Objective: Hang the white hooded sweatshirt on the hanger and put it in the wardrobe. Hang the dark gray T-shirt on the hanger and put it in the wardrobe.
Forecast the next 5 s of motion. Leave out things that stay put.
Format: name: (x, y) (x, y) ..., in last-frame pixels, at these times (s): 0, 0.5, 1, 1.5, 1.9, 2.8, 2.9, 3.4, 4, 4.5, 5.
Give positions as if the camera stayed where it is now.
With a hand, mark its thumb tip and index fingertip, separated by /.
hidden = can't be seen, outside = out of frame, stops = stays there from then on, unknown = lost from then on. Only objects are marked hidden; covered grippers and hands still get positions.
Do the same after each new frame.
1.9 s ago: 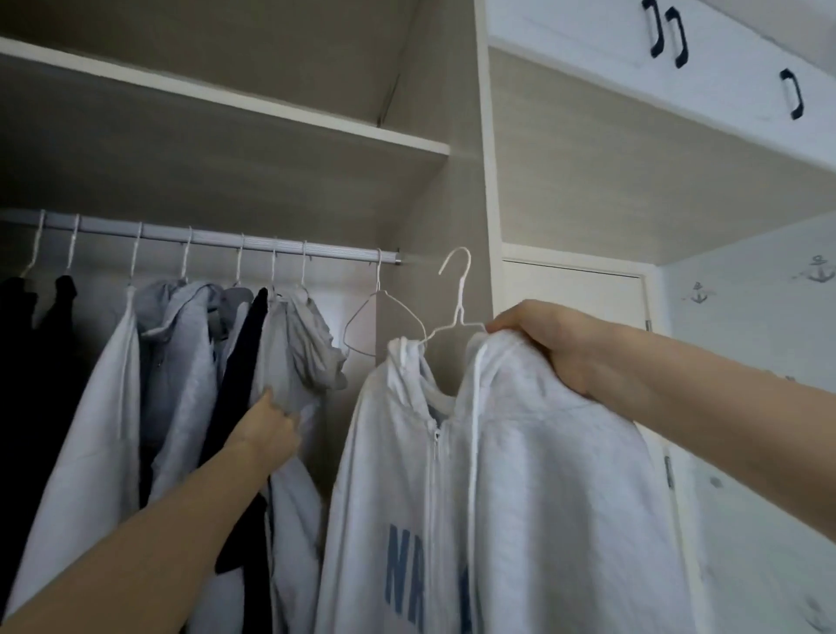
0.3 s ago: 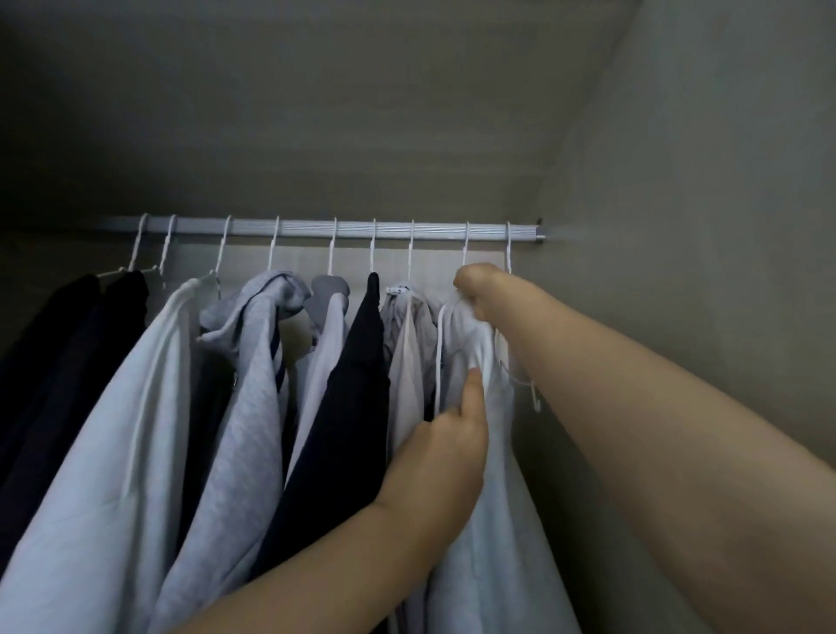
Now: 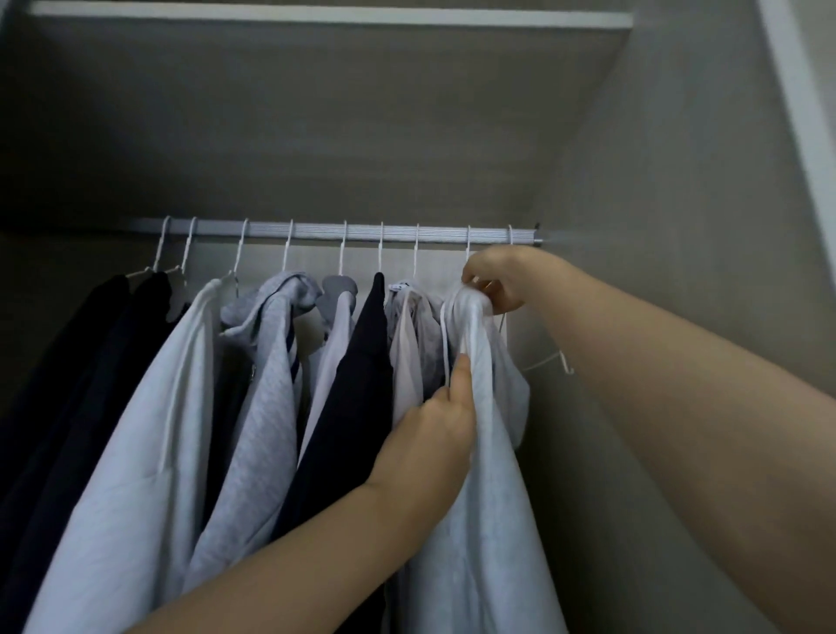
white hooded sweatshirt: (483, 484) (494, 603) outside stops
left hand: (451, 407)/(465, 339) (359, 556)/(383, 463) unknown
right hand: (468, 280)/(471, 293) (417, 382)/(432, 353) unknown

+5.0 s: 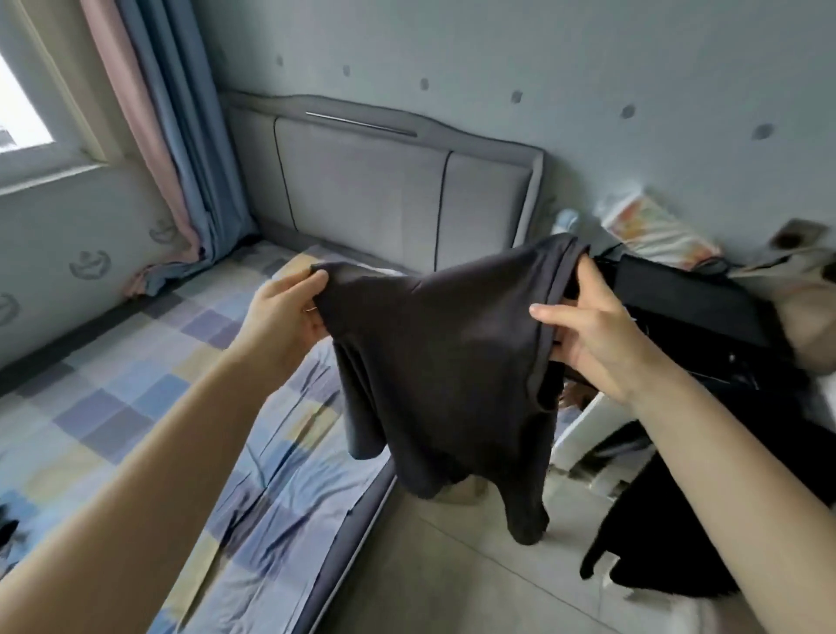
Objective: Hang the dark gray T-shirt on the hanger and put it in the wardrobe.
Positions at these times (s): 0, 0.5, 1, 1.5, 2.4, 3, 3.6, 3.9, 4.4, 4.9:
dark gray T-shirt: (444, 366) (675, 431) (790, 394) (831, 324) outside outside outside outside hidden hidden
left hand: (328, 279)/(341, 281) (572, 270)/(567, 236) (830, 284)/outside (768, 331)/(790, 313) outside outside outside unknown
right hand: (527, 308)/(529, 259) (761, 290)/(747, 306) (835, 332)/(823, 388) outside outside outside outside unknown

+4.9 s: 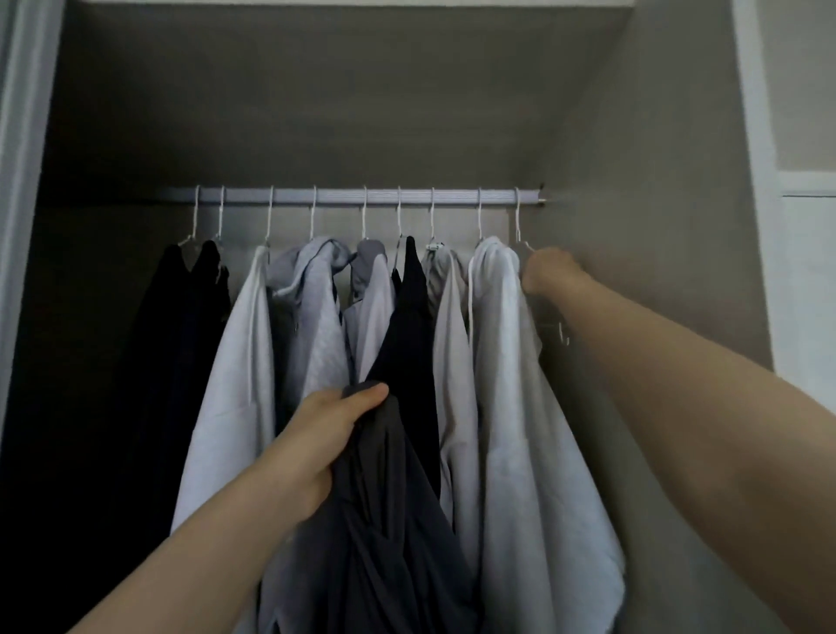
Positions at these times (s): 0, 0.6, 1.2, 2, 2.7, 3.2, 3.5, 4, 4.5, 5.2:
dark gray T-shirt: (385, 529) (375, 532) outside outside outside outside outside outside outside outside
white wire hanger: (533, 261) (533, 265) (582, 482) outside outside (423, 520) (406, 507) outside outside (285, 610)
left hand: (391, 387)/(396, 401) (376, 388)/(381, 401) (345, 487)/(353, 495) (373, 575)/(373, 592) outside (304, 537)/(302, 591) (276, 546)/(280, 599) outside outside outside
right hand: (532, 270)/(537, 267) (532, 289)/(517, 291) (562, 446)/(566, 457) outside outside outside outside outside outside outside

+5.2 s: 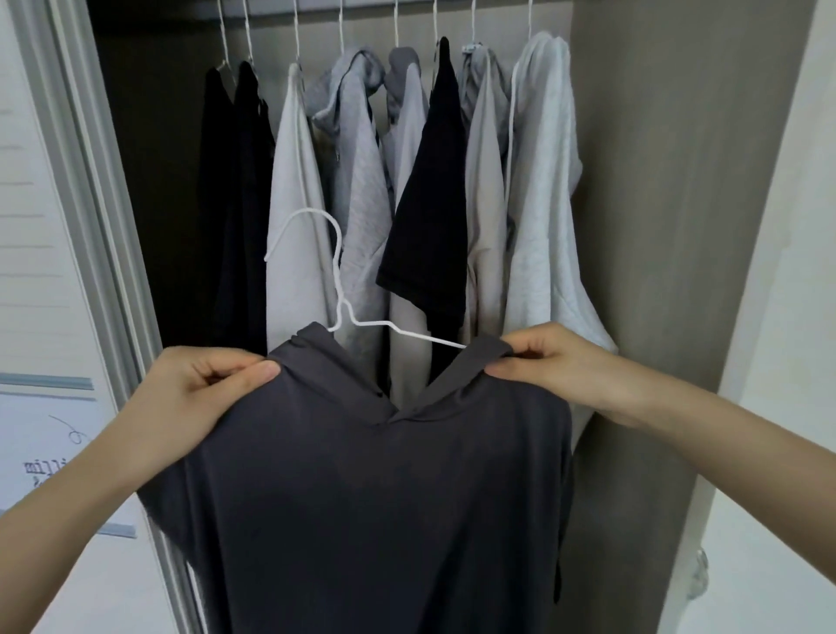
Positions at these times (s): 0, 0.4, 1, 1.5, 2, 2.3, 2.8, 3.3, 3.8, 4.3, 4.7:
white hooded sweatshirt: (546, 242) (546, 242) (546, 242) (540, 216) (481, 263) (469, 263) (505, 224) (515, 205) (504, 275) (498, 341) (498, 341)
dark gray T-shirt: (379, 497) (406, 490) (593, 416) (791, 418) (650, 325) (571, 282) (581, 216) (580, 201) (574, 241) (590, 227) (590, 227)
white wire hanger: (350, 327) (428, 317) (619, 202) (803, 144) (692, 10) outside outside (564, 29) (565, 19) outside hidden
left hand: (272, 366)/(289, 374) (281, 364)/(290, 385) (435, 265)/(426, 293) (519, 222)/(541, 217) (406, 251)/(430, 253) (434, 255)/(452, 263) (586, 144)/(553, 127) (549, 150)/(555, 162) (543, 180)/(548, 175) (391, 328)/(398, 306) outside
right hand: (484, 366)/(473, 376) (490, 353)/(477, 367) (750, 240)/(737, 298) outside (711, 85)/(704, 81) (602, 39)/(584, 57) (574, 19)/(579, 27) (581, 50)/(575, 56) (572, 51)/(575, 58) (492, 259)/(474, 241) (294, 611)/(274, 596)

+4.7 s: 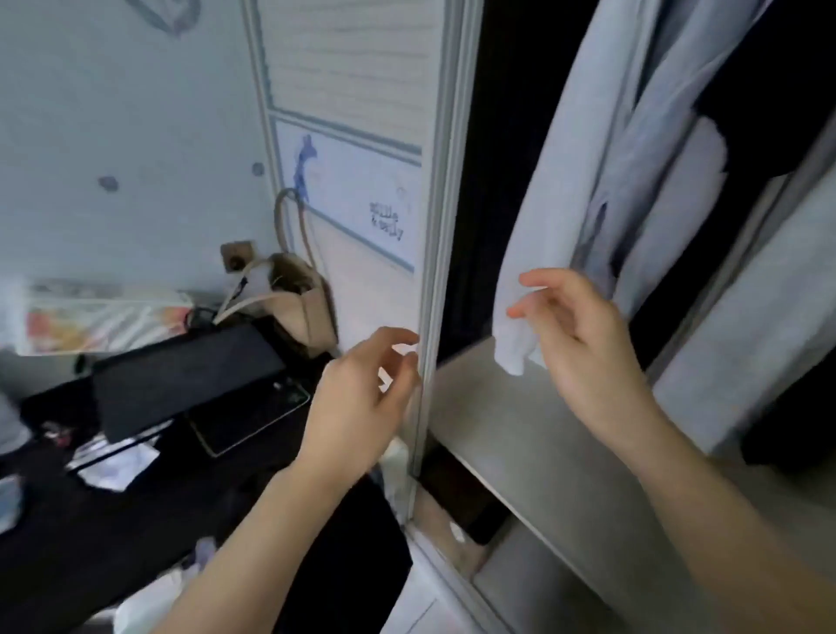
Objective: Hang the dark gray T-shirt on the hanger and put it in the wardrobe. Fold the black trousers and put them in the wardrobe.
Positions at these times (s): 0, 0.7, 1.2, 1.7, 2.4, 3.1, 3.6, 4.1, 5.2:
black trousers: (346, 562) (346, 562) (346, 562) (320, 535) (240, 541) outside outside hidden hidden
left hand: (411, 357)/(422, 344) outside outside (254, 486)/(248, 492) (180, 503)/(178, 511) outside/(1, 619) unknown
right hand: (528, 299)/(518, 285) outside (297, 509)/(286, 509) (260, 472)/(281, 467) (203, 531)/(189, 546) (62, 512)/(27, 621) unknown

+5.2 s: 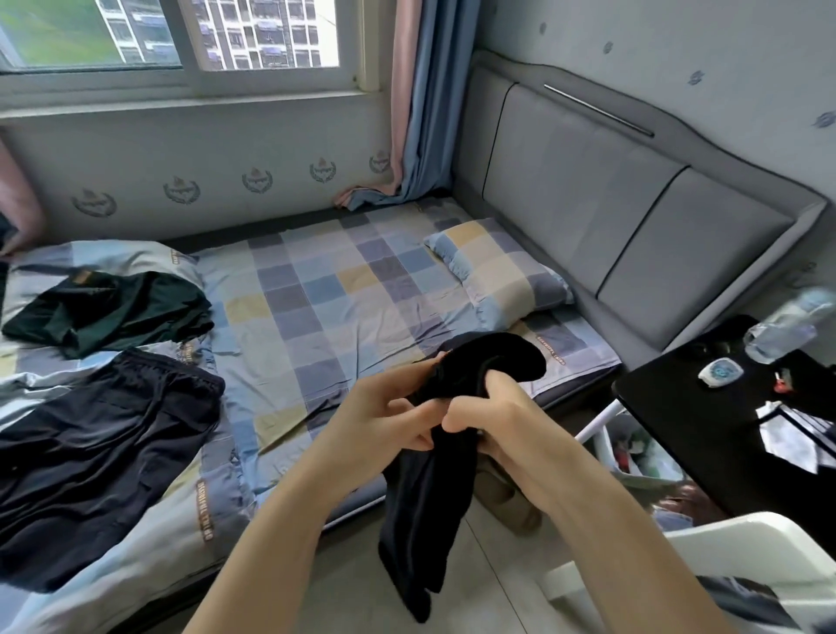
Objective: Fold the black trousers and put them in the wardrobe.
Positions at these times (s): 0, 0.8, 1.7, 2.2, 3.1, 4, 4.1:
black trousers: (438, 464) (406, 368) (386, 265) (359, 264) (355, 360) (355, 351) (353, 350)
left hand: (453, 400)/(469, 368) (224, 273)/(234, 269) (247, 225)/(259, 219) (248, 204)/(257, 205) (348, 392)/(341, 386) (397, 343)/(398, 341) (396, 344)/(399, 341)
right hand: (444, 424)/(439, 403) (549, 285)/(578, 284) (463, 201)/(455, 197) (405, 182)/(407, 181) (430, 351)/(440, 354) (418, 341)/(403, 339) (410, 323)/(405, 324)

